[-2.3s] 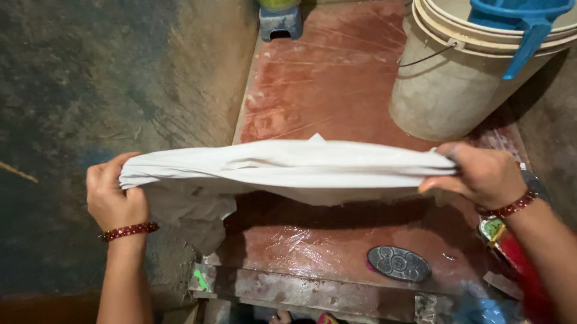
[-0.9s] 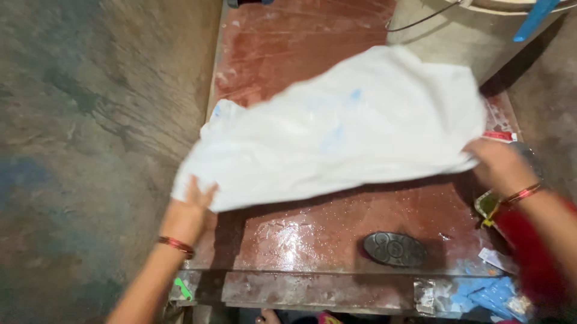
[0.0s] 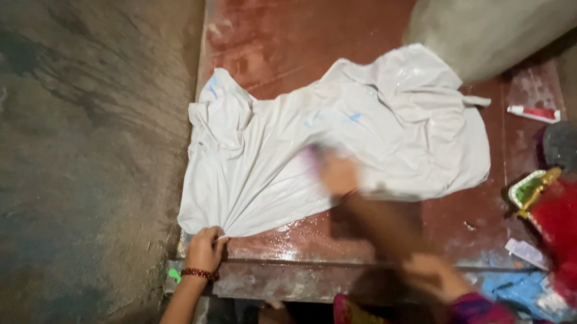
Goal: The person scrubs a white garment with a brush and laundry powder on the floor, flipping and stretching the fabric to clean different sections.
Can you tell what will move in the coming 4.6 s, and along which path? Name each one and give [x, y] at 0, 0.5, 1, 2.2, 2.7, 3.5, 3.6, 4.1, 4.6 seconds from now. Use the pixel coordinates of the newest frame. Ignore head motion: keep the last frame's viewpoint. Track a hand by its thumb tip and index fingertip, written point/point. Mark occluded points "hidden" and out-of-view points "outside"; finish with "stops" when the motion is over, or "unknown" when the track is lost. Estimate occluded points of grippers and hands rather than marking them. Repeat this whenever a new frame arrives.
white garment: [338, 140] [340, 155] [333, 151] [336, 158] [338, 148] [323, 166] [323, 166] [317, 173] [336, 183]
dark oval scrub brush with purple bristles: [320, 160] [244, 213] [264, 202] [273, 219] [335, 178] [265, 220] [303, 189] [411, 139] [279, 201]
left hand: [226, 238]/[219, 235] [225, 243]/[220, 239] [220, 241]/[214, 239] [222, 241]/[216, 239] [220, 243]/[214, 240] [228, 231]/[219, 225] [217, 234]/[209, 234] [286, 246]/[282, 241] [263, 231]/[240, 190]
right hand: [319, 162]/[326, 148] [271, 204]/[263, 189] [271, 219]/[266, 202] [279, 230]/[277, 207] [315, 205]/[308, 190] [293, 212]/[287, 191] [314, 196]/[307, 175] [406, 156]/[410, 132] [298, 205]/[287, 189]

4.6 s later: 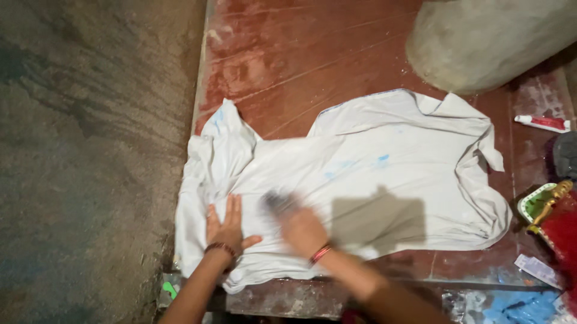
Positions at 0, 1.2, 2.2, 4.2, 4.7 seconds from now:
white garment: [343, 189] [354, 185] [344, 192] [339, 196] [360, 210]
dark oval scrub brush with purple bristles: [282, 206] [329, 173] [366, 139] [342, 136] [305, 138]
left hand: [264, 239]/[241, 196] [249, 254]/[225, 202] [250, 253]/[225, 201] [261, 257]/[254, 216] [341, 293]/[355, 271]
right hand: [302, 212]/[290, 195] [327, 191]/[325, 171] [364, 150]/[362, 135] [339, 150]/[336, 127] [312, 155]/[308, 131]

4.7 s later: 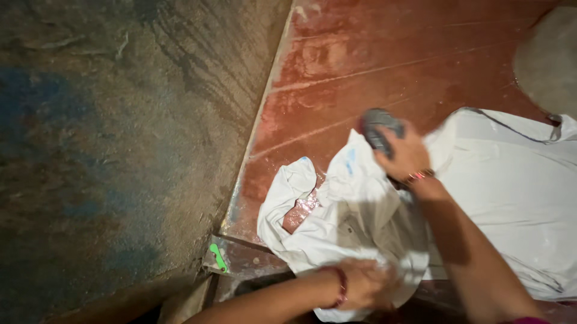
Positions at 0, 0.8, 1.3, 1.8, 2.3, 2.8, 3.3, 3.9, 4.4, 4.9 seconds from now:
white garment: [415, 221] [417, 228] [416, 222] [426, 230] [410, 234] [425, 237] [419, 238] [412, 238] [425, 237] [421, 228]
dark oval scrub brush with purple bristles: [382, 133] [471, 153] [345, 169] [511, 173] [544, 211] stops
left hand: [376, 297]/[396, 280] [292, 231]/[286, 222] [299, 234]/[287, 231] [307, 213]/[294, 201] [352, 203]/[351, 198] [357, 191]/[355, 189] [339, 231]/[358, 223] [302, 200]/[319, 200] [281, 194]/[292, 192] [312, 185]/[299, 177]
right hand: [378, 153]/[380, 127] [435, 175]/[448, 155] [341, 173]/[365, 165] [482, 184]/[510, 168] [395, 185]/[399, 196] [385, 220]/[362, 221] [507, 135]/[469, 110] [429, 139]/[438, 133] [472, 132]/[474, 133] [534, 144]/[565, 125]

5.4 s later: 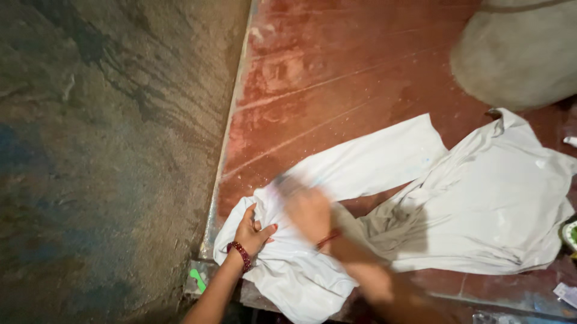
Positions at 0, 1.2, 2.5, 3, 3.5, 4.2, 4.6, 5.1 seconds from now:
white garment: [388, 221] [396, 218] [372, 224] [373, 226] [379, 226] [380, 224] [391, 212] [386, 216]
dark oval scrub brush with purple bristles: [290, 191] [316, 222] [438, 150] [432, 159] [381, 162] [432, 141] [292, 198] [358, 144]
left hand: [274, 228]/[259, 204] [277, 223]/[261, 203] [278, 231]/[252, 203] [275, 234]/[248, 204] [275, 234]/[248, 205] [277, 229]/[251, 206] [262, 218]/[256, 211] [259, 219]/[259, 216]
right hand: [293, 214]/[291, 191] [314, 229]/[315, 211] [422, 159]/[436, 143] [400, 170]/[409, 153] [376, 167]/[383, 154] [404, 150]/[414, 129] [302, 208]/[290, 197] [356, 150]/[363, 142]

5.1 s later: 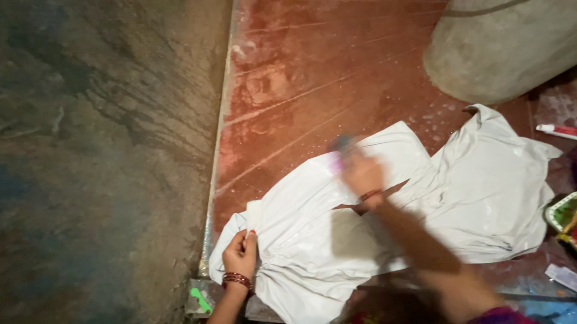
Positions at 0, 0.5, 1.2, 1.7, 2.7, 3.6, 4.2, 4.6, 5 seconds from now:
white garment: [379, 221] [375, 227] [378, 226] [382, 221] [399, 222] [389, 231] [387, 226] [387, 219] [383, 226]
dark oval scrub brush with purple bristles: [344, 153] [307, 215] [411, 162] [456, 164] [455, 163] [364, 157] [400, 138] [421, 128] [380, 156]
left hand: [254, 235]/[253, 232] [236, 231]/[239, 231] [225, 237]/[223, 232] [289, 260]/[286, 260] [336, 218]/[326, 197] [333, 248]/[294, 211] stops
right hand: [343, 159]/[348, 150] [315, 237]/[296, 211] [401, 173]/[408, 153] [403, 170]/[415, 157] [448, 192]/[463, 152] [366, 165]/[371, 158] [386, 158]/[388, 145] [397, 142]/[406, 124] [379, 165]/[376, 151]

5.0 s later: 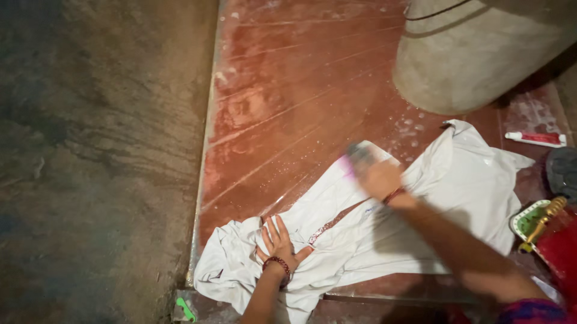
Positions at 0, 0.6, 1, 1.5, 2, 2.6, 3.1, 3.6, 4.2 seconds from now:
dark oval scrub brush with purple bristles: [360, 160] [388, 136] [358, 148] [361, 154] [339, 185] [385, 148] [435, 150] stops
left hand: [313, 253]/[276, 217] [314, 250]/[277, 215] [313, 251]/[276, 215] [311, 250]/[275, 215] [310, 248]/[275, 213] [310, 249]/[275, 214] [309, 251]/[275, 216] [303, 251]/[280, 226] [259, 302]/[255, 300]
right hand: [355, 170]/[353, 157] [369, 155]/[373, 136] [350, 159]/[348, 148] [358, 168]/[347, 150] [352, 198]/[338, 187] [380, 160]/[371, 141] [382, 241]/[377, 207] [398, 235]/[416, 203] [402, 235]/[415, 204]

